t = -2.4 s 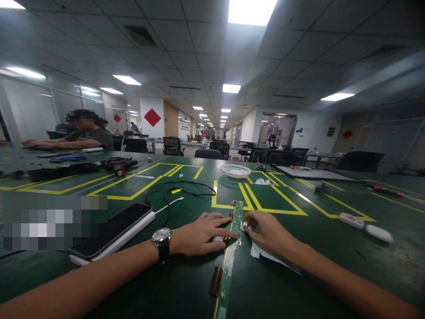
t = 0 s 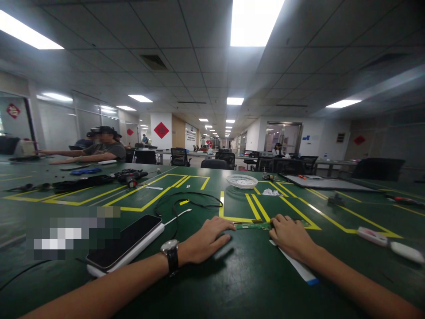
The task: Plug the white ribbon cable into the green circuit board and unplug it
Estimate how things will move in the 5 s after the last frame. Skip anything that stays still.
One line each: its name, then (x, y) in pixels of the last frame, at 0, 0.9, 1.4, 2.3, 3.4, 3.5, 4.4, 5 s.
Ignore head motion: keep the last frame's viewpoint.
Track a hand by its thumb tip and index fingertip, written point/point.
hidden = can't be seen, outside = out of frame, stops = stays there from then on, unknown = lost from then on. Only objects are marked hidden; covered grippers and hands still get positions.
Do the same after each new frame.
long green circuit board: (260, 227) (252, 246) (244, 249) (242, 260) (243, 258) (243, 256) (256, 226) (243, 248)
white ribbon cable with blue tip: (294, 261) (288, 254) (286, 251) (278, 274) (279, 268) (279, 267) (290, 265) (296, 269)
left hand: (231, 237)/(238, 232) (224, 224)/(230, 221) (236, 260)/(247, 248) (236, 253)/(244, 244) (236, 252)/(246, 245) (236, 250)/(245, 241) (230, 232)/(236, 229) (222, 219)/(227, 221)
right hand: (271, 226)/(272, 228) (260, 240)/(248, 235) (276, 232)/(277, 230) (254, 244)/(252, 240) (253, 242)/(248, 239) (254, 241)/(245, 239) (269, 232)/(263, 224) (262, 237)/(251, 227)

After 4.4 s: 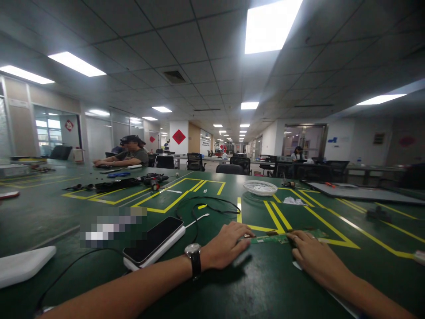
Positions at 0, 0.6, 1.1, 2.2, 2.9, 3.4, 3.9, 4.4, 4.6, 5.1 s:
long green circuit board: (279, 237) (265, 260) (262, 270) (262, 274) (260, 270) (259, 259) (298, 234) (298, 235) (299, 235) (284, 237)
white ribbon cable with blue tip: (322, 287) (331, 292) (346, 307) (296, 289) (301, 284) (315, 275) (327, 272) (328, 274) stops
left hand: (251, 241)/(257, 238) (242, 227)/(247, 230) (257, 267)/(270, 262) (257, 265)/(270, 260) (257, 266)/(270, 260) (245, 232)/(251, 232) (247, 234)/(253, 237) (250, 241)/(255, 241) (249, 241)/(255, 241) (240, 226)/(247, 227)
right hand: (293, 245)/(286, 236) (286, 250)/(273, 238) (286, 255)/(272, 242) (271, 254)/(266, 246) (272, 253)/(265, 252) (287, 243)/(276, 243) (307, 235)/(311, 238) (306, 237)/(310, 240) (305, 238)/(310, 241) (301, 239)/(293, 235)

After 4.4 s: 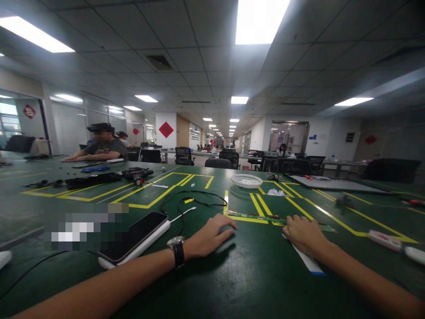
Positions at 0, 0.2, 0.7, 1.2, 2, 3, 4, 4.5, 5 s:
long green circuit board: (279, 222) (280, 222) (266, 225) (249, 257) (250, 259) (250, 260) (248, 259) (249, 249) (269, 224)
white ribbon cable with blue tip: (301, 255) (305, 258) (303, 256) (299, 240) (294, 270) (275, 269) (277, 267) (286, 262) (297, 252)
left hand: (234, 230)/(239, 230) (233, 231)/(239, 230) (225, 217)/(232, 218) (239, 251)/(249, 243) (240, 254)/(252, 249) (239, 254)/(252, 249) (242, 260)/(252, 251) (236, 235)/(242, 234) (234, 235)/(242, 233)
right hand: (285, 224)/(289, 226) (285, 225)/(288, 227) (281, 226)/(274, 223) (265, 250)/(254, 252) (272, 243)/(268, 243) (259, 243)/(257, 243) (258, 243)/(256, 248) (268, 234)/(253, 234) (283, 225)/(284, 229)

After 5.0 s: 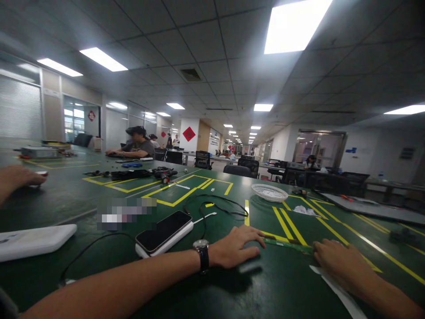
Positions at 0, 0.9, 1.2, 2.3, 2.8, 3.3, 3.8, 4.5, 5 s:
long green circuit board: (299, 247) (301, 248) (300, 248) (275, 278) stops
white ribbon cable with blue tip: (335, 289) (339, 300) (340, 298) (346, 309) (349, 311) (353, 313) (351, 312) (334, 317) (320, 312)
left hand: (259, 252)/(267, 251) (259, 264)/(266, 258) (259, 259)/(266, 256) (263, 269)/(277, 267) stops
right hand: (314, 252)/(315, 256) (312, 257)/(311, 255) (314, 258)/(312, 258) (314, 261)/(316, 262) (314, 270)/(307, 259) (312, 271)/(306, 262) (313, 275)/(307, 269) (296, 273)/(295, 270) (286, 269)/(287, 267)

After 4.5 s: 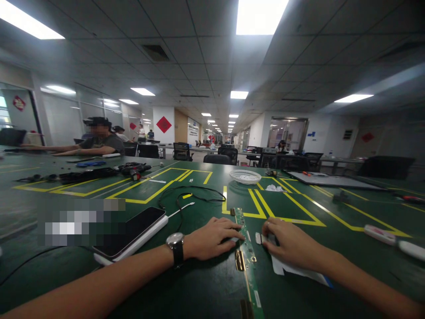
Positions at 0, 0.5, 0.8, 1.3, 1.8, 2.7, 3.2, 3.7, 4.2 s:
long green circuit board: (248, 253) (247, 253) (247, 254) (247, 253) (245, 251) (269, 217) (269, 217) (268, 217) (263, 220)
white ribbon cable with blue tip: (291, 269) (281, 268) (277, 265) (277, 262) (276, 263) (289, 244) (288, 245) (290, 249) (283, 247)
left hand: (237, 244)/(248, 240) (236, 245)/(248, 240) (236, 245)/(249, 241) (236, 244)/(250, 242) (231, 231)/(240, 229) (227, 225)/(236, 224) (224, 232)/(238, 230) (225, 233)/(238, 231) (224, 222)/(234, 221)
right hand: (265, 241)/(265, 239) (257, 240)/(258, 238) (256, 240)/(255, 237) (256, 240)/(253, 237) (262, 241)/(242, 242) (279, 222)/(283, 225) (278, 223)/(279, 222) (278, 226)/(277, 221) (276, 226)/(267, 219)

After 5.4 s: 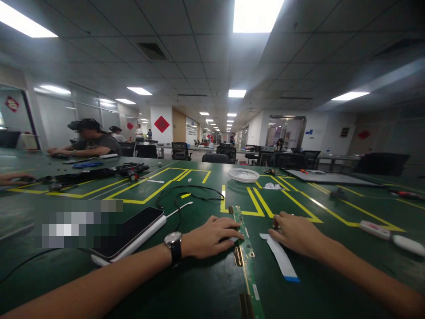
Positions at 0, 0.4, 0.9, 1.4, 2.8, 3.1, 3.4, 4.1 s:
long green circuit board: (246, 251) (246, 251) (246, 252) (245, 252) (243, 250) (243, 248) (244, 245) (266, 217)
white ribbon cable with blue tip: (278, 253) (289, 258) (273, 261) (271, 261) (272, 259) (273, 255) (276, 253) (286, 244)
left hand: (234, 245)/(247, 240) (234, 244)/(247, 240) (233, 244)/(248, 240) (233, 243)/(247, 241) (234, 245)/(248, 241) (228, 236)/(245, 228) (225, 223)/(237, 217) (228, 222)/(238, 221)
right hand: (270, 229)/(275, 227) (265, 236)/(262, 235) (256, 236)/(250, 232) (253, 235)/(247, 231) (255, 237)/(256, 239) (256, 228)/(250, 234) (259, 233)/(247, 235) (276, 217)/(276, 219)

